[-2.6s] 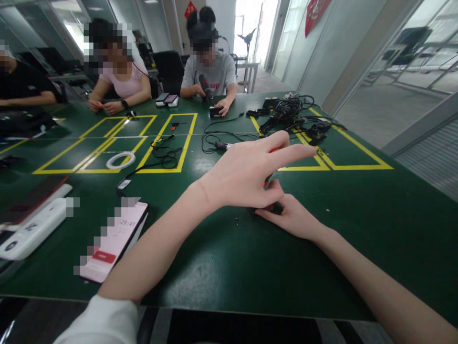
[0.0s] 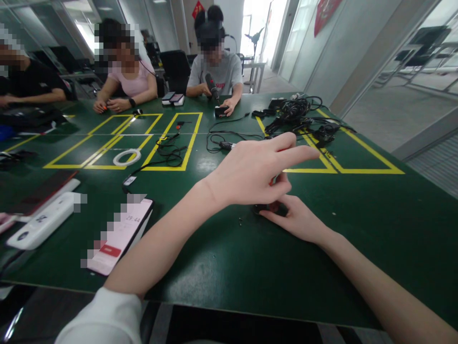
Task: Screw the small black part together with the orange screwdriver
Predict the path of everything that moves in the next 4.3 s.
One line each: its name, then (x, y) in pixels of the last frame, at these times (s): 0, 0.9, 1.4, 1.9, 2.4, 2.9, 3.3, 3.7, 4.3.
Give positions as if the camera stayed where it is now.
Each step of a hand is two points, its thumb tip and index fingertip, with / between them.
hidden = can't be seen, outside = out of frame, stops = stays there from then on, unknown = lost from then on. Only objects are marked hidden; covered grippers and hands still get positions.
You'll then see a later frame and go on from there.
orange and black screwdriver: (274, 179) (273, 176) (273, 176) (275, 173) (277, 169) (272, 168) (270, 165) (272, 167) (276, 165)
left hand: (276, 170)/(308, 159) (275, 168)/(306, 158) (274, 169)/(303, 162) (277, 167)/(307, 158) (291, 149)/(289, 173) (293, 151)/(285, 167) (280, 156)/(297, 154) (281, 145)/(287, 166) (288, 145)/(290, 160)

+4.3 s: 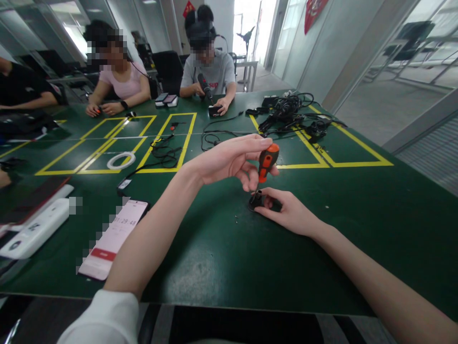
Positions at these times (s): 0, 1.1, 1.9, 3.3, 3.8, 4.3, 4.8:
orange and black screwdriver: (267, 162) (262, 165) (258, 166) (262, 161) (264, 163) (256, 165) (262, 162)
left hand: (277, 141)/(281, 156) (281, 131)/(272, 165) (285, 145)/(274, 172) (275, 137)/(270, 166) (282, 141)/(275, 166) (293, 160)/(254, 161) (285, 154)/(274, 149)

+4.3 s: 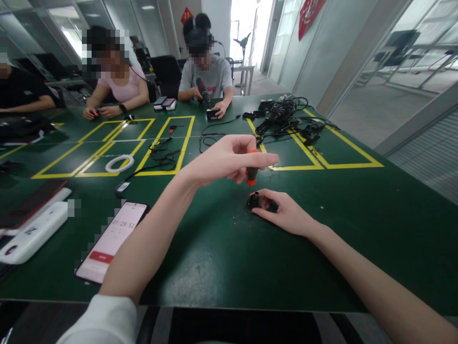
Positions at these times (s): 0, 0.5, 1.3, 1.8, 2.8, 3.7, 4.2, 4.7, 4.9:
orange and black screwdriver: (253, 167) (258, 165) hidden hidden hidden hidden (255, 178) stops
left hand: (287, 163)/(251, 164) (280, 156)/(269, 152) (265, 176)/(282, 170) (268, 172)/(278, 164) (264, 172)/(290, 164) (262, 172)/(280, 166) (258, 174)/(282, 165) (257, 173)/(284, 161) (256, 173)/(283, 160)

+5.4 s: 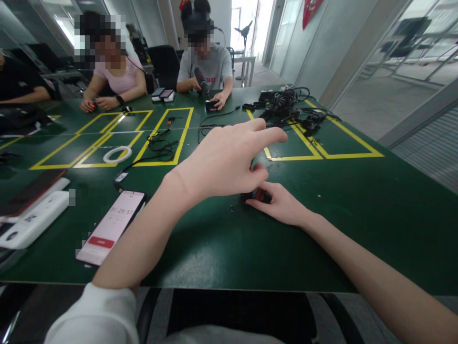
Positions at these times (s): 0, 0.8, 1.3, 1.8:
right hand: (246, 200)/(248, 197) (248, 195)/(245, 187) (263, 184)/(257, 174) (247, 202)/(245, 196)

